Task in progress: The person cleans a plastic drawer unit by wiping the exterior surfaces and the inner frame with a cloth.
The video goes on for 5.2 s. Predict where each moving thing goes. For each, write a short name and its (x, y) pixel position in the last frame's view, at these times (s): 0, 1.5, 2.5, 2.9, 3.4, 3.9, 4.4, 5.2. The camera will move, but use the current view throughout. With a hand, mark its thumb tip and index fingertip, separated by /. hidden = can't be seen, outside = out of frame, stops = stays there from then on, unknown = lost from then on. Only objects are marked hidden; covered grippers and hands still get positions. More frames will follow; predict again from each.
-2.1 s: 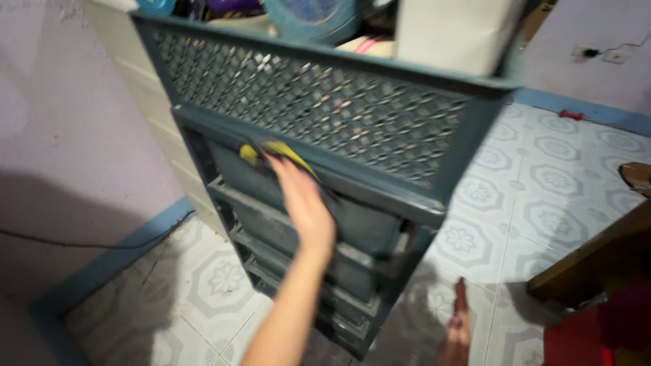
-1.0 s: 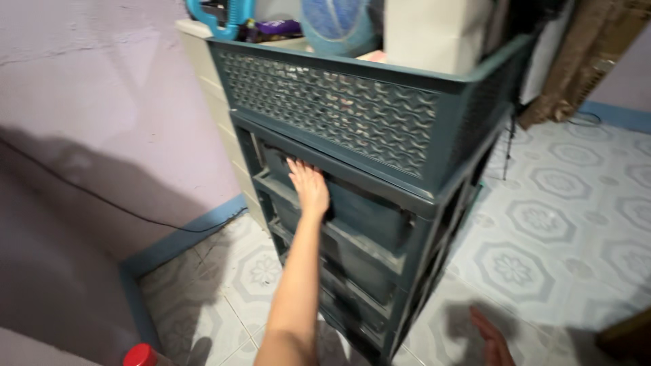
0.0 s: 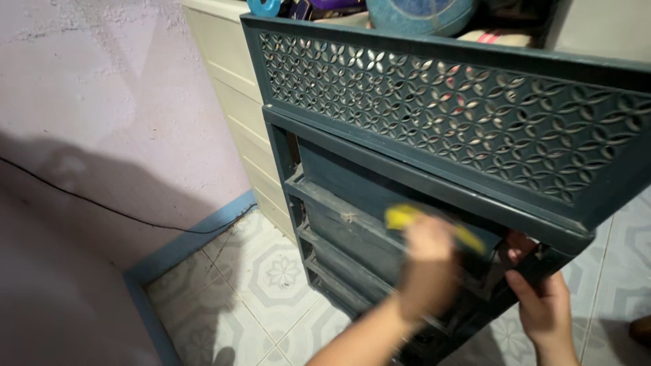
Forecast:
gray and yellow cloth: (427, 226) (274, 151) (374, 218) (356, 214) (463, 299) (465, 263) (569, 227) (525, 272)
left hand: (440, 247)/(434, 240) (298, 148)/(291, 132) (402, 239)/(393, 235) (350, 226)/(353, 227) (455, 310)/(440, 286) (469, 280)/(467, 276) (560, 250)/(542, 212) (547, 291)/(515, 259)
right hand: (512, 274)/(526, 244) (525, 267)/(542, 239) (533, 279)/(549, 245) (523, 284)/(539, 252) (521, 285)/(536, 255) (505, 278)/(515, 250) (529, 288)/(537, 259) (586, 229)/(577, 205)

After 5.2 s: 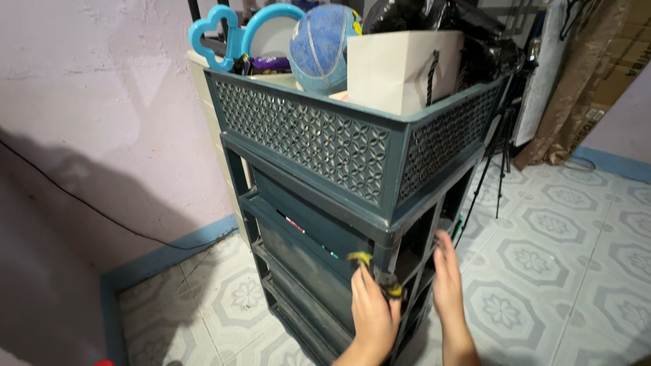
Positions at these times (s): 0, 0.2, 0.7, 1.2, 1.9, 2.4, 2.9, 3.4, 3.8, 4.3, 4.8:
gray and yellow cloth: (376, 277) (378, 278) (371, 279) (313, 297) (227, 314) (231, 310) (265, 252) (296, 257) (223, 278) (321, 251) (243, 269)
dark teal plastic drawer unit: (346, 213) (342, 219) (334, 218) (331, 231) (289, 235) stops
left hand: (395, 295)/(365, 264) (400, 292)/(366, 261) (387, 290)/(357, 258) (333, 302)/(294, 265) (265, 327)/(233, 304) (260, 328)/(245, 296) (303, 287)/(277, 258) (315, 274)/(312, 258) (228, 290)/(223, 287) (318, 267)/(316, 262) (262, 289)/(267, 266)
right hand: (437, 251)/(438, 235) (427, 242)/(434, 231) (416, 245)/(423, 238) (377, 260)/(394, 254) (295, 316)/(306, 286) (320, 297)/(318, 285) (346, 293)/(343, 287) (351, 294)/(347, 287) (351, 293)/(347, 286) (366, 285)/(367, 278) (350, 291)/(348, 286)

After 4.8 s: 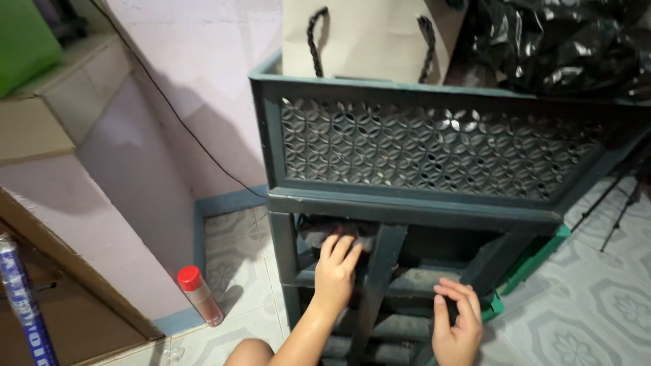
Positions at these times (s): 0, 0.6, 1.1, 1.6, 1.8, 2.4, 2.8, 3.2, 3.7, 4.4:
gray and yellow cloth: (336, 238) (442, 274) (438, 268) (457, 259) (510, 258) (390, 282) (408, 263) (419, 288) (345, 264) (346, 283)
left hand: (348, 261)/(359, 242) (470, 302)/(466, 275) (450, 294)/(451, 275) (438, 286)/(445, 265) (487, 272)/(497, 257) (400, 309)/(408, 289) (426, 294)/(424, 286) (411, 317)/(416, 305) (362, 281)/(364, 255) (360, 311)/(363, 291)
right hand: (439, 296)/(439, 290) (483, 287)/(527, 275) (468, 284)/(516, 275) (473, 289)/(522, 275) (492, 302)/(514, 277) (495, 303)/(522, 274) (489, 300)/(516, 273) (467, 286)/(518, 273) (383, 296)/(409, 271) (424, 334)/(442, 329)

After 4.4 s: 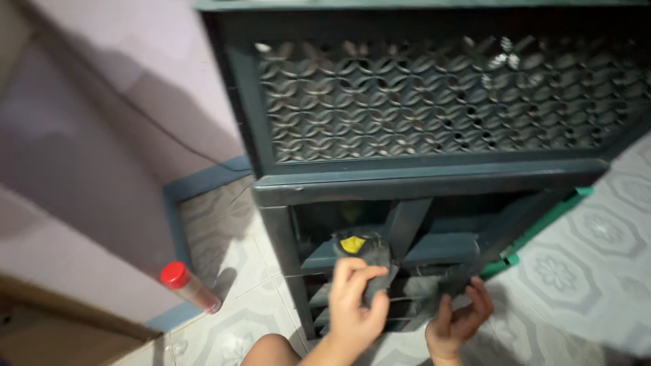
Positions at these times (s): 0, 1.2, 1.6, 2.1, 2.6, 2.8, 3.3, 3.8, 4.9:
gray and yellow cloth: (361, 259) (423, 277) (461, 282) (442, 270) (416, 274) (445, 286) (449, 290) (355, 315) (333, 290)
left hand: (382, 287)/(382, 266) (418, 292)/(426, 275) (465, 289)/(459, 264) (441, 279)/(449, 256) (423, 292)/(427, 274) (439, 302)/(446, 285) (437, 303)/(440, 283) (347, 321)/(354, 308) (331, 308)/(330, 297)
right hand: (447, 293)/(466, 285) (467, 314)/(472, 307) (465, 315)/(470, 307) (467, 315)/(467, 309) (444, 308)/(444, 303) (442, 305)/(443, 301) (455, 315)/(453, 311) (406, 308)/(413, 293) (376, 290)/(385, 274)

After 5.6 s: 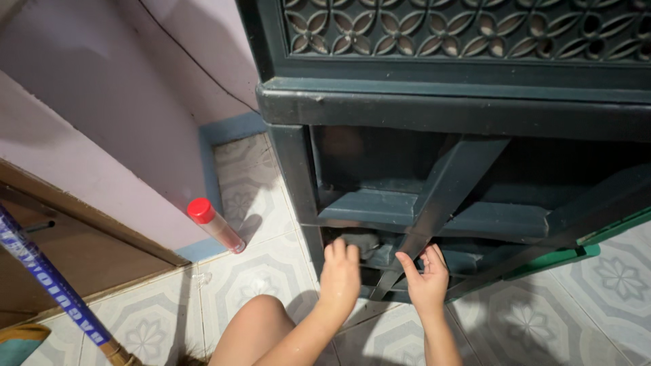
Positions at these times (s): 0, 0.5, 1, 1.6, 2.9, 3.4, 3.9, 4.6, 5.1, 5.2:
gray and yellow cloth: (358, 244) (327, 273) (339, 256) (366, 278) (394, 268) (454, 293) (429, 289) (404, 284) (415, 287) (422, 291)
left hand: (358, 268)/(358, 259) (328, 287)/(321, 279) (336, 283)/(340, 267) (369, 294)/(370, 274) (398, 295)/(411, 278) (452, 307)/(462, 291) (437, 297)/(438, 291) (404, 300)/(412, 282) (415, 295)/(412, 286) (425, 294)/(423, 287)
right hand: (398, 257)/(409, 243) (398, 257)/(409, 244) (402, 257)/(410, 246) (491, 278)/(489, 288) (491, 278)/(515, 285) stops

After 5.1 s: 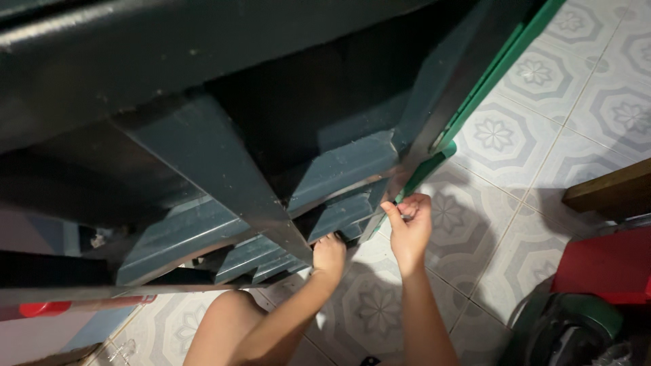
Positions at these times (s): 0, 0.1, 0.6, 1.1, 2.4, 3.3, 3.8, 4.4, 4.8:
gray and yellow cloth: (336, 239) (344, 238) (286, 273) (289, 271) (228, 257) (262, 270) (291, 283) (343, 234) (351, 250)
left hand: (338, 247)/(333, 239) (347, 240)/(343, 234) (282, 273)/(282, 264) (269, 268)/(268, 261) (250, 271)/(243, 258) (268, 263)/(259, 255) (294, 295)/(288, 282) (350, 253)/(352, 242) (363, 248)/(358, 234)
right hand: (385, 204)/(405, 202) (385, 203)/(405, 203) (361, 225)/(353, 236) (301, 250)/(313, 253) (302, 247)/(315, 253) (314, 254)/(309, 244) (324, 256)/(318, 242) (363, 227)/(391, 215) (365, 222)/(395, 213)

